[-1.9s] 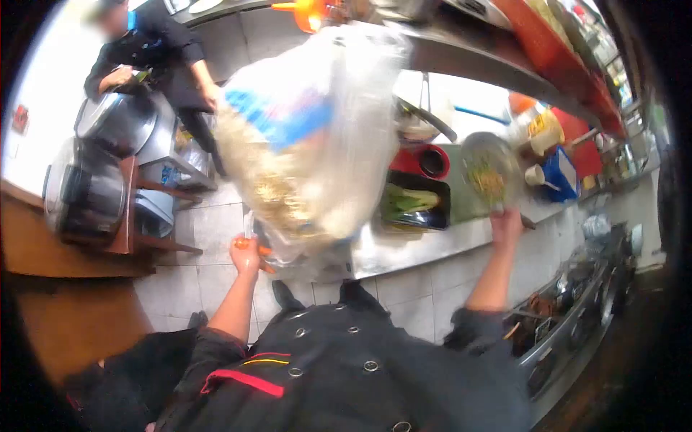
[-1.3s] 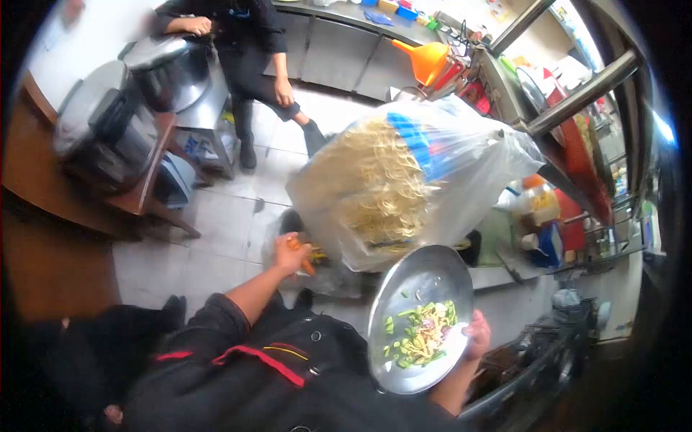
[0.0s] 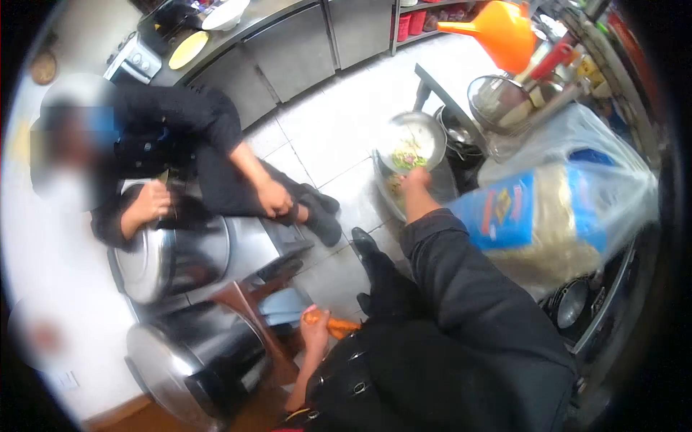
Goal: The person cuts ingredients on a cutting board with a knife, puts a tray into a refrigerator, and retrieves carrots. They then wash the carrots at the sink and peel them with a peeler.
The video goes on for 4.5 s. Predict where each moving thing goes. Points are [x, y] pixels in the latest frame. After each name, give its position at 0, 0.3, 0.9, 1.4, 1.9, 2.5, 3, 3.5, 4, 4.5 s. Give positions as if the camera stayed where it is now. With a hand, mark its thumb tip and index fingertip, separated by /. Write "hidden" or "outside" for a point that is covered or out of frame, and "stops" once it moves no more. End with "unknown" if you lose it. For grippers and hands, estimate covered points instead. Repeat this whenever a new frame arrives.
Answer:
round metal plate: [411, 144] [416, 159] [400, 173] [399, 127] [441, 77] [451, 64] [473, 68] stops
slender carrot: [337, 323] [336, 290] [331, 255] [335, 219] [334, 203] [345, 127] [383, 66] [439, 25] [486, 55] [475, 66]
thick carrot: [332, 330] [330, 290] [327, 253] [326, 222] [324, 207] [335, 130] [370, 62] hidden hidden hidden
left hand: [326, 309]/[316, 304] [327, 277]/[317, 272] [326, 243]/[315, 238] [333, 199]/[323, 190] [332, 179]/[325, 170] [343, 105]/[334, 100] [390, 51]/[387, 51] [451, 24]/[456, 19] [484, 54]/[494, 62] [472, 64]/[483, 75]
right hand: [415, 165]/[418, 163] [421, 164]/[426, 164] [409, 182]/[411, 182] [421, 143]/[421, 142] [449, 98]/[451, 100] [457, 84]/[459, 85] [469, 88]/[468, 90] [459, 97]/[462, 105] [469, 146]/[467, 148] [490, 133]/[492, 134]

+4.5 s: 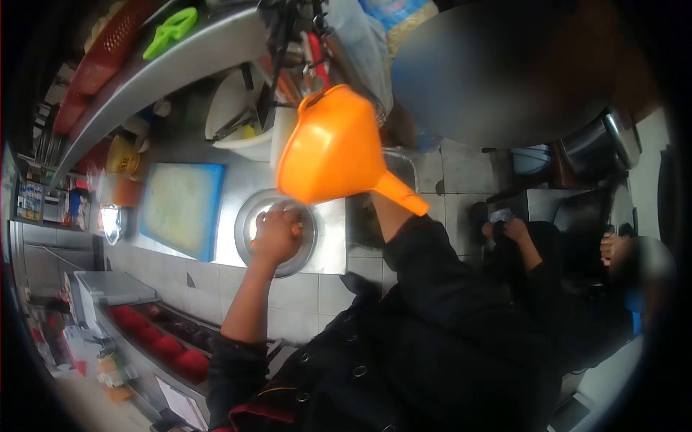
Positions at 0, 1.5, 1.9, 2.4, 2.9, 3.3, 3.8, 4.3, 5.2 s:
slender carrot: [295, 228] [404, 183] [404, 187] [403, 188] [405, 175] [394, 169] [381, 187] [385, 202] [387, 226]
metal vegetable peeler: hidden [424, 165] [420, 159] [417, 158] [410, 174] [410, 195] [408, 194] [407, 180] [395, 188]
left hand: [296, 232]/[297, 211] [394, 151]/[406, 147] [391, 147]/[405, 144] [393, 148]/[407, 145] [390, 143]/[411, 150] [374, 146]/[396, 150] [358, 163]/[372, 160] [371, 180]/[380, 175] [362, 202]/[369, 192]
right hand: [342, 156]/[335, 157] [432, 176]/[433, 157] [423, 173]/[428, 155] [423, 175]/[433, 151] [420, 183]/[426, 166] [421, 203]/[426, 199] [414, 198]/[421, 193] [401, 186]/[405, 176] [394, 194]/[392, 179]

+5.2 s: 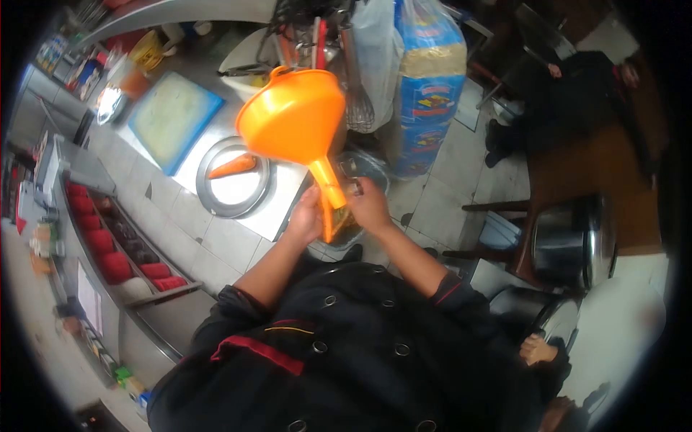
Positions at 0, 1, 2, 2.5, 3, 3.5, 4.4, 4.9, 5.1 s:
slender carrot: [327, 216] [325, 210] [319, 187] [347, 207] [354, 188] [363, 182] [373, 166] [356, 163] [355, 179]
metal vegetable peeler: [351, 188] hidden [361, 223] [359, 195] [375, 181] [379, 176] [364, 189] [352, 213] [370, 197]
left hand: [315, 184]/[327, 179] [316, 180]/[326, 171] [305, 164]/[316, 161] [329, 172]/[342, 172] [362, 162]/[371, 165] [374, 159]/[386, 162] [378, 144]/[386, 155] [351, 138]/[362, 145] [359, 152]/[370, 161]
right hand: [347, 192]/[353, 179] [336, 199]/[344, 195] [361, 229]/[366, 223] [353, 200]/[359, 200] [372, 195]/[385, 187] [375, 188]/[387, 185] [366, 199]/[373, 202] [350, 218]/[359, 225] [367, 204]/[380, 202]

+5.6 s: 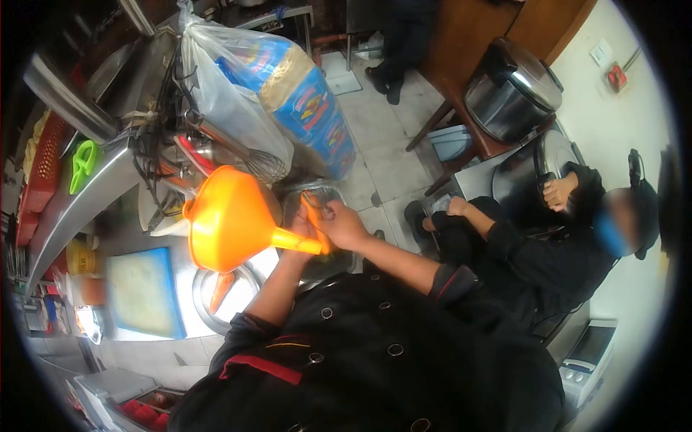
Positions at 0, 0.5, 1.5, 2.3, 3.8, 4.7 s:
slender carrot: [316, 222] [300, 221] [311, 217] [301, 203] [303, 222] [305, 218]
metal vegetable peeler: [319, 205] [316, 204] [315, 200] [316, 229] [307, 210] [316, 202]
left hand: [304, 200]/[319, 197] [288, 207]/[298, 202] [300, 200]/[310, 195] [283, 186]/[299, 186] [290, 208]/[306, 202] [294, 204]/[312, 198]
right hand: [323, 217]/[329, 209] [326, 219]/[328, 208] [321, 210]/[325, 203] [330, 233]/[329, 228] [311, 219]/[321, 212] [322, 203]/[315, 213]

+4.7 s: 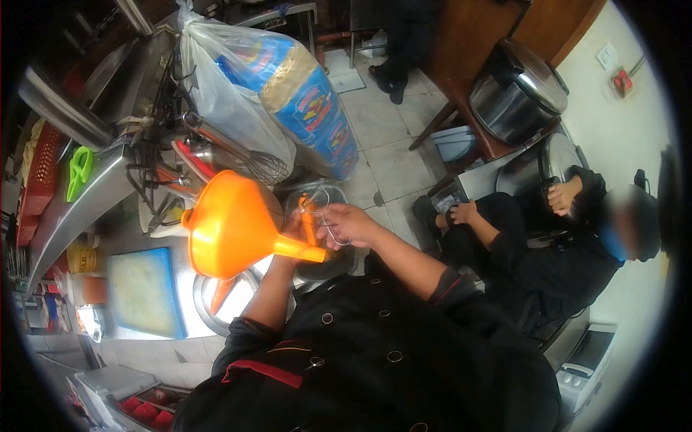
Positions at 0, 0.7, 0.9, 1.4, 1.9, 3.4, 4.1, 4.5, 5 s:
slender carrot: [307, 221] [310, 213] [306, 203] [302, 207] [305, 219] [310, 227] [308, 214] [297, 205] [307, 220]
metal vegetable peeler: [319, 205] [314, 215] [318, 230] [318, 235] [317, 203] [314, 205] [310, 214] [310, 233] [319, 210]
left hand: [296, 207]/[314, 201] [295, 194]/[309, 193] [291, 188]/[309, 187] [285, 189]/[301, 189] [293, 201]/[310, 201] [296, 209]/[310, 199] [294, 192]/[312, 192] [280, 188]/[294, 187] [293, 202]/[306, 199]
right hand: [325, 206]/[317, 216] [320, 211]/[316, 224] [323, 220]/[321, 234] [324, 234]/[324, 244] [307, 224]/[318, 216] [329, 215]/[328, 195] [324, 221]/[324, 210] [326, 238]/[327, 232] [315, 219]/[324, 206]

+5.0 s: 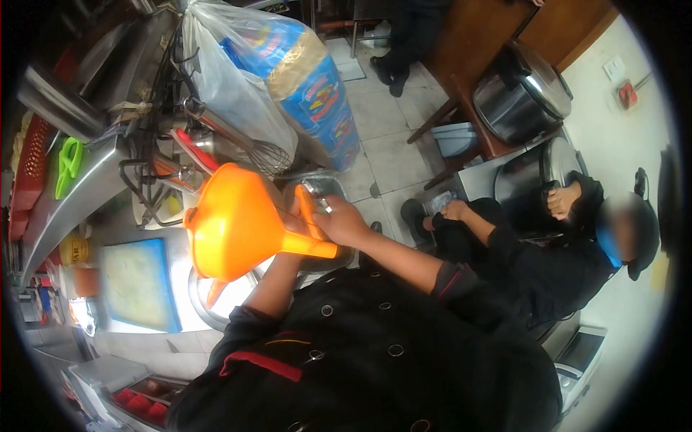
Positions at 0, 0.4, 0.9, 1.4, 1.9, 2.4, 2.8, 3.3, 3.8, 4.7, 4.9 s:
slender carrot: [308, 213] [301, 220] [310, 219] [308, 216] [310, 213] [294, 197] [308, 213] [299, 229] [313, 218] [292, 200] [311, 210]
metal vegetable peeler: [321, 203] [324, 202] [313, 204] [313, 203] [312, 211] [317, 239] [319, 203] [310, 205] [317, 203] [316, 226] [321, 208]
left hand: [295, 194]/[308, 191] [291, 201]/[305, 200] [301, 206]/[313, 199] [296, 199]/[309, 193] [299, 194]/[315, 190] [273, 181]/[286, 179] [295, 202]/[308, 194] [285, 219]/[301, 209] [303, 205]/[315, 198] [277, 189]/[294, 188] [300, 199]/[314, 195]
right hand: [318, 212]/[327, 199] [324, 208]/[328, 200] [323, 214]/[329, 206] [326, 216]/[333, 208] [325, 213]/[329, 209] [332, 245]/[338, 240] [318, 215]/[326, 201] [313, 215]/[322, 203] [324, 212]/[334, 207] [329, 233]/[336, 224] [319, 220]/[329, 209]

